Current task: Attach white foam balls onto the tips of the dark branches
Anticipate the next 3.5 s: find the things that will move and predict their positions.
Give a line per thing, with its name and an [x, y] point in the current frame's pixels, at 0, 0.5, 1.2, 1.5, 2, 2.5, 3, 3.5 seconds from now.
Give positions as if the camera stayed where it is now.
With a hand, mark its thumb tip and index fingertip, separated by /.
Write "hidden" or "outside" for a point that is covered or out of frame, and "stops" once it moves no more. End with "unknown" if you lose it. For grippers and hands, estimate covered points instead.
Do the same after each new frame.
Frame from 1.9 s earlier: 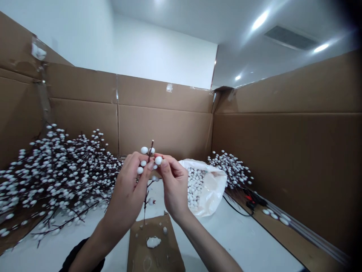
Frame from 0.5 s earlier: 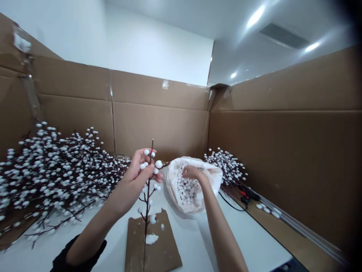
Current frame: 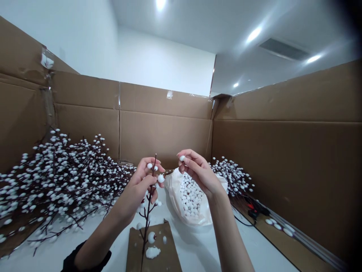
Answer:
dark branch with white berries: [149, 202] [147, 208] [146, 210] [147, 208] [147, 210] [145, 212] stops
white foam ball: [161, 178] [160, 188] [160, 188] [158, 188] [160, 194] stops
white foam ball: [182, 158] [183, 156] [180, 157] [180, 155] [170, 161] [167, 164] stops
left hand: [160, 176]/[160, 167] [157, 166]/[160, 171] [159, 167]/[160, 173] [161, 169]/[162, 176] [163, 171]/[162, 180] [164, 173]/[162, 182] [163, 173]/[165, 180] [162, 171]/[165, 180]
right hand: [182, 158]/[179, 157] [187, 154]/[181, 155] [183, 152]/[178, 155] [185, 152]/[179, 152] [174, 159]/[168, 159] [170, 162]/[164, 163] [169, 162]/[162, 163] [168, 163]/[161, 164]

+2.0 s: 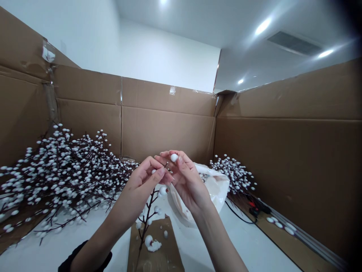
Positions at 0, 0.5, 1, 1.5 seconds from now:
right hand: [178, 155]/[172, 155] [173, 158]/[167, 158] [172, 158]/[165, 159] [171, 159]/[164, 160]

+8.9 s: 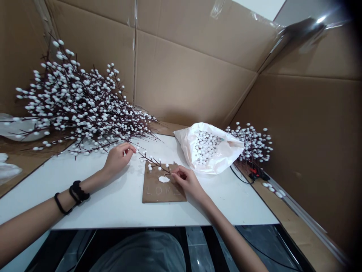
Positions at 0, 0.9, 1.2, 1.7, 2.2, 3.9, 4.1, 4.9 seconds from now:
dark branch with white berries: [155, 163] [166, 174] [166, 176] [166, 171] [181, 177] [192, 180] [194, 178] [254, 134]
left hand: [131, 150]/[135, 154] [145, 162]/[150, 160] [145, 162]/[150, 161] [143, 160]/[148, 159] [152, 171]/[160, 172] unknown
right hand: [172, 174]/[174, 178] [187, 180]/[188, 186] [186, 181]/[187, 188] [189, 176]/[189, 182] [204, 182]/[203, 186] [221, 189]/[221, 193] [225, 188]/[225, 192] [226, 170]/[216, 178]

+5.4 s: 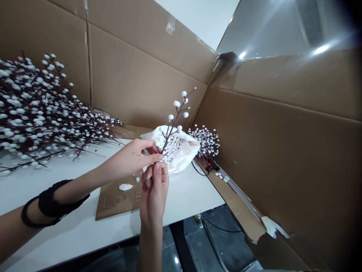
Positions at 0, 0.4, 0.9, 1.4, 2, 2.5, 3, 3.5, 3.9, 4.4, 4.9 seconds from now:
dark branch with white berries: [174, 123] [134, 68] [156, 84] [120, 18] [143, 33] [151, 40] [146, 34] [144, 31] [141, 31] [140, 23] [143, 39]
white foam ball: hidden hidden [165, 111] [146, 95] [129, 90] [123, 96] [122, 97] [118, 99] [115, 99] [121, 96] [121, 98]
left hand: [163, 155]/[162, 160] [136, 120]/[135, 124] [132, 114]/[129, 121] [103, 87]/[104, 103] [107, 93]/[111, 105] [105, 98]/[107, 115] [104, 99]/[111, 113] [100, 100]/[104, 116] [101, 101]/[106, 114] [110, 97]/[106, 102] [111, 99]/[107, 102]
right hand: [161, 163]/[155, 170] [168, 159]/[165, 158] [164, 114]/[168, 114] [144, 88]/[143, 93] [131, 85]/[129, 95] [120, 93]/[118, 97] [118, 95]/[115, 97] [114, 96]/[116, 100] [113, 97]/[114, 101] [147, 90]/[138, 83] [169, 127]/[169, 128]

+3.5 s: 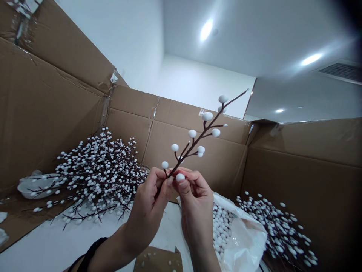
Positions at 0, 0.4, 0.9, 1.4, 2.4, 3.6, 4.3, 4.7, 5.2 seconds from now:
dark branch with white berries: [198, 140] [196, 140] [194, 134] [195, 138] [194, 157] [163, 158] [172, 162] [175, 165] [175, 166]
white foam ball: [180, 178] [178, 177] [179, 171] [177, 171] [190, 184] [171, 187] [175, 183] stops
white foam ball: hidden hidden hidden hidden [200, 171] [191, 178] [194, 170] [188, 170] [187, 170]
left hand: [169, 178]/[168, 187] [170, 178]/[169, 186] [172, 172]/[170, 176] [171, 172]/[169, 175] [178, 189]/[179, 194] [173, 165]/[167, 168] [178, 172]/[174, 174] [180, 174]/[177, 176] [180, 174]/[177, 176]
right hand: [178, 176]/[178, 178] [178, 176]/[177, 178] [200, 171]/[192, 164] [213, 193]/[212, 194] [194, 172]/[189, 177] [185, 182]/[178, 174] [193, 168]/[191, 168] [191, 168]/[187, 170] [189, 169]/[185, 169]

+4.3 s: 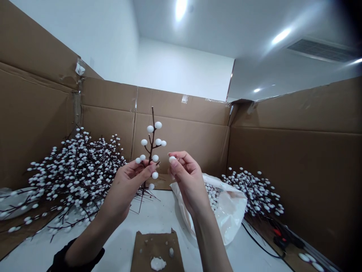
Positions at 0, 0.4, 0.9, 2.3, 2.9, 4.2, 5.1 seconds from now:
dark branch with white berries: [150, 155] [154, 157] [154, 158] [153, 158] [153, 159] stops
white foam ball: [172, 159] [166, 160] [164, 161] [162, 161] [159, 162] [160, 161] [164, 160]
right hand: [171, 158]/[170, 157] [168, 158]/[165, 160] [166, 159]/[163, 160] [162, 160]/[159, 161] [162, 161]/[158, 164] [162, 159]/[158, 162] [183, 154]/[175, 154]

